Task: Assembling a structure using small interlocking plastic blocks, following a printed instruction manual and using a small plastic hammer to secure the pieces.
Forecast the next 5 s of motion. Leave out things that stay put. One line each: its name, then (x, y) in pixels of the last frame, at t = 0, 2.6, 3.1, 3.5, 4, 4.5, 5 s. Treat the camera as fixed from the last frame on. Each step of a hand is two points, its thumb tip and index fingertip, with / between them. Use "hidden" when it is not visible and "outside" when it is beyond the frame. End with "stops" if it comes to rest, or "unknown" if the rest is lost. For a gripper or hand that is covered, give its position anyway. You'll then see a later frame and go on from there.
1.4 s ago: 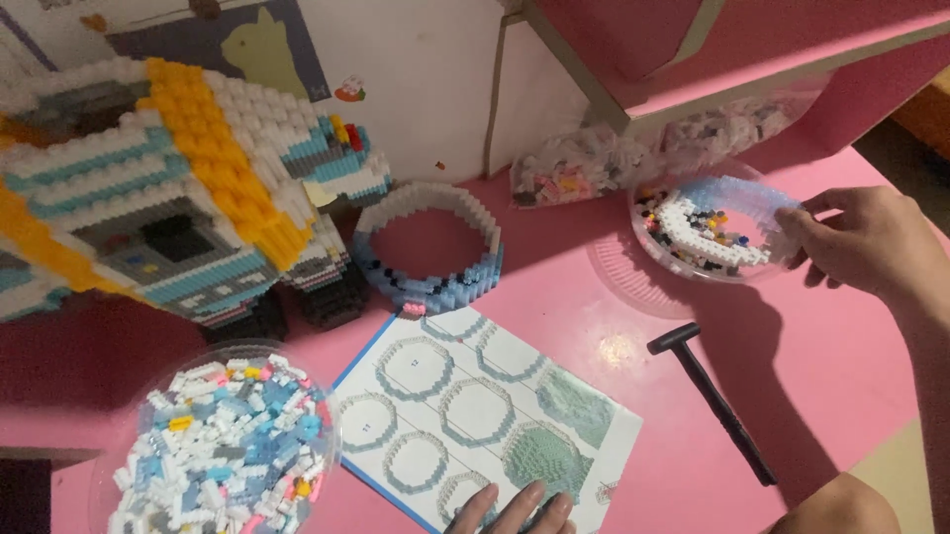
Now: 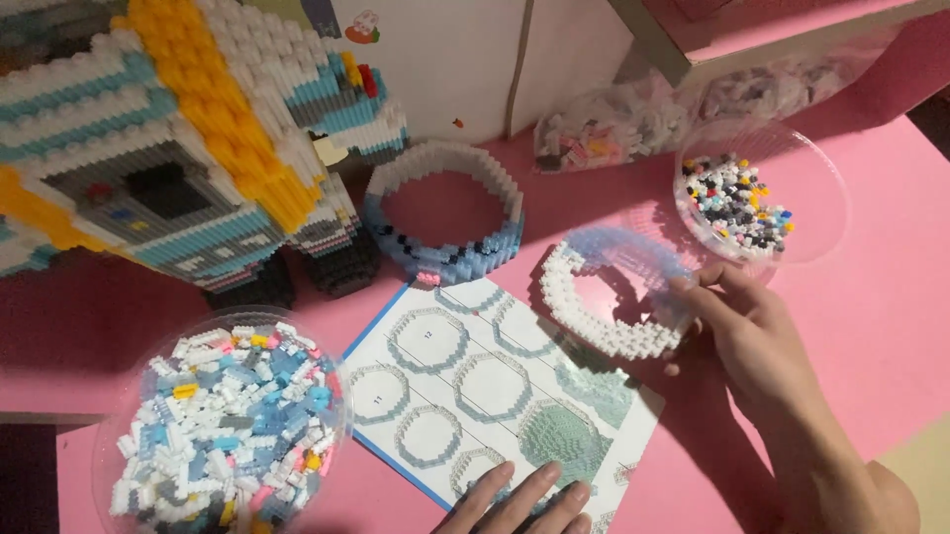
translucent blue block strip: hidden hidden hidden hidden (554, 504) (554, 504) (573, 510)
left hand: (562, 531)/(583, 510) (574, 515)/(584, 504) outside/(597, 527) outside outside outside/(552, 512) outside/(584, 505)
right hand: (693, 283)/(689, 285) (811, 206)/(824, 196) (785, 202)/(802, 219) (777, 215)/(794, 209) unknown

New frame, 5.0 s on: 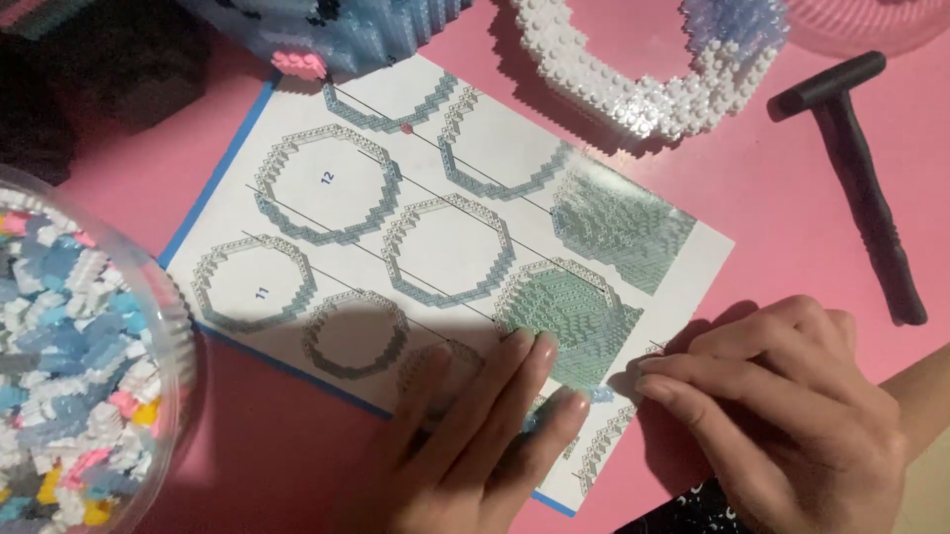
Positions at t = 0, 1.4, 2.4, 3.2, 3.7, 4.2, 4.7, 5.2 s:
translucent blue block strip: (557, 400) (591, 398) (599, 368) (596, 364) (599, 349) (600, 350) (584, 357) (581, 363)
left hand: (547, 435)/(573, 390) (550, 430)/(576, 392) (550, 379)/(578, 348) (553, 371)/(580, 336) (611, 443)/(589, 332) (609, 452)/(587, 333) (599, 435)/(576, 331) (559, 380)/(566, 331)
right hand: (650, 400)/(646, 380) (625, 413)/(623, 368) (614, 387)/(617, 353) (639, 390)/(617, 354) (647, 376)/(617, 351) (652, 345)/(629, 332) (637, 360)/(600, 353) (628, 363)/(600, 365)

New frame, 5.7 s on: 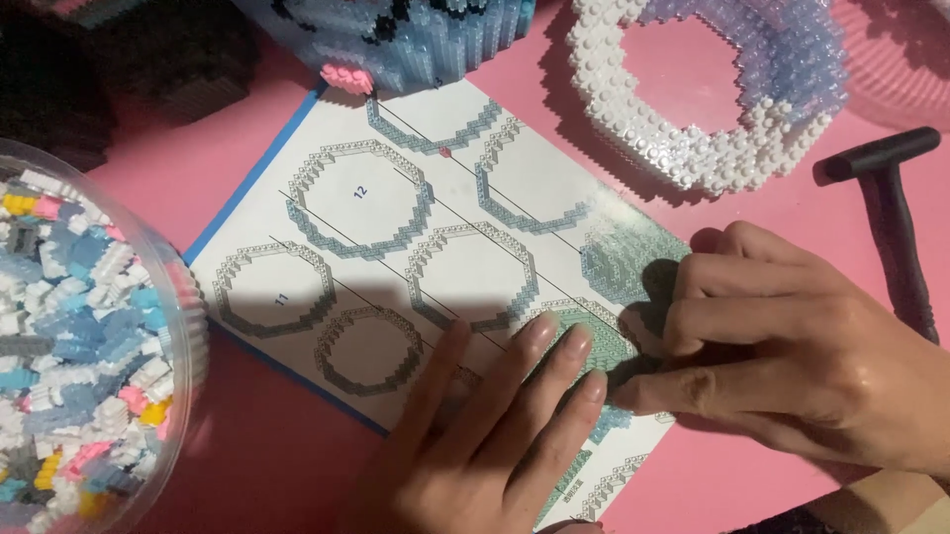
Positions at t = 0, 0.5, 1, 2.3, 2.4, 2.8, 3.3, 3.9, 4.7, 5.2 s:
translucent blue block strip: (609, 420) (609, 422) (611, 429) (583, 463) (572, 467) (550, 453) (506, 373) (507, 370) (508, 365) (509, 355)
left hand: (581, 423)/(594, 378) (576, 432)/(595, 385) (582, 435)/(598, 387) (604, 498)/(599, 392) (602, 500)/(594, 392) (523, 426)/(502, 458) (506, 461)/(519, 419) (501, 451)/(513, 418) (519, 447)/(514, 412) (523, 458)/(522, 410)
right hand: (658, 421)/(628, 413) (659, 419)/(626, 420) (647, 414)/(627, 424) (615, 482)/(617, 466) (605, 491)/(607, 468) (591, 504)/(593, 453) (555, 504)/(579, 465) (585, 490)/(572, 459) (564, 474)/(560, 458) (560, 513)/(597, 428)

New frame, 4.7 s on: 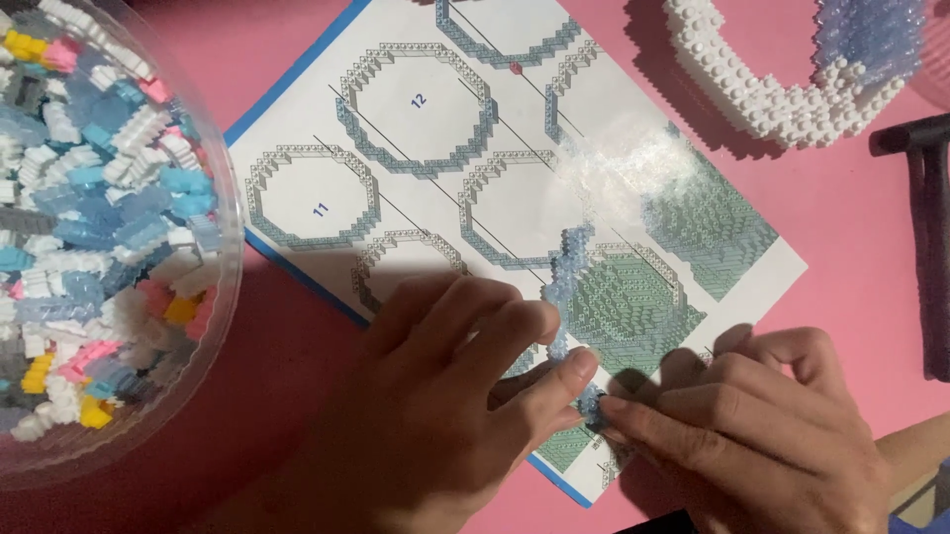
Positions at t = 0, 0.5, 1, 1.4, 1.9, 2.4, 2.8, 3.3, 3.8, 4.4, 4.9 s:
translucent blue block strip: (563, 316) (559, 307) (552, 345) (616, 447) (602, 423) (628, 408) (666, 406) (624, 404) (622, 401) (644, 390) (652, 378)
left hand: (569, 399)/(583, 360) (571, 410)/(590, 358) (577, 428)/(595, 374) (582, 431)/(592, 432) (577, 424)/(597, 397) (587, 422)/(634, 384) (608, 442)/(651, 414) (581, 413)/(591, 427) (559, 368)/(591, 338) (570, 410)/(633, 395) (578, 422)/(633, 411)
right hand: (603, 431)/(601, 416) (582, 470)/(630, 392) (578, 431)/(613, 407) (619, 469)/(651, 478) (613, 466)/(667, 418) (654, 448)/(666, 427) (714, 412)/(702, 404) (687, 412)/(697, 380) (658, 433)/(708, 380) (662, 399)/(703, 363) (637, 449)/(649, 416)

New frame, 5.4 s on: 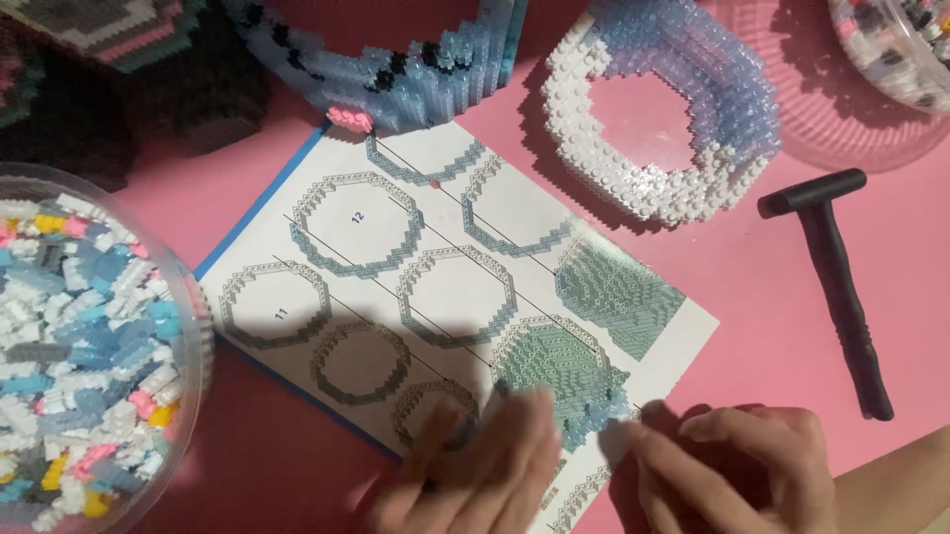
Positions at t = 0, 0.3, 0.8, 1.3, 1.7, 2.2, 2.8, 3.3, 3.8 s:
translucent blue block strip: (583, 418) (582, 426) (578, 430) (576, 442) (574, 439) (571, 443) (575, 451) (569, 453) (563, 436)
left hand: (543, 454)/(555, 428) (531, 450)/(559, 419) (537, 454)/(567, 427) (514, 453)/(555, 435) (525, 451)/(555, 432) (540, 448)/(557, 433) (543, 453)/(561, 441) (552, 446)/(577, 438) (552, 447)/(592, 417)
right hand: (624, 449)/(643, 449) (595, 458)/(611, 454) (642, 447)/(625, 433) (624, 456)/(625, 446) (603, 466)/(600, 449) (640, 450)/(622, 426) (642, 439)/(627, 427) (635, 450)/(620, 434) (637, 422)/(613, 422)

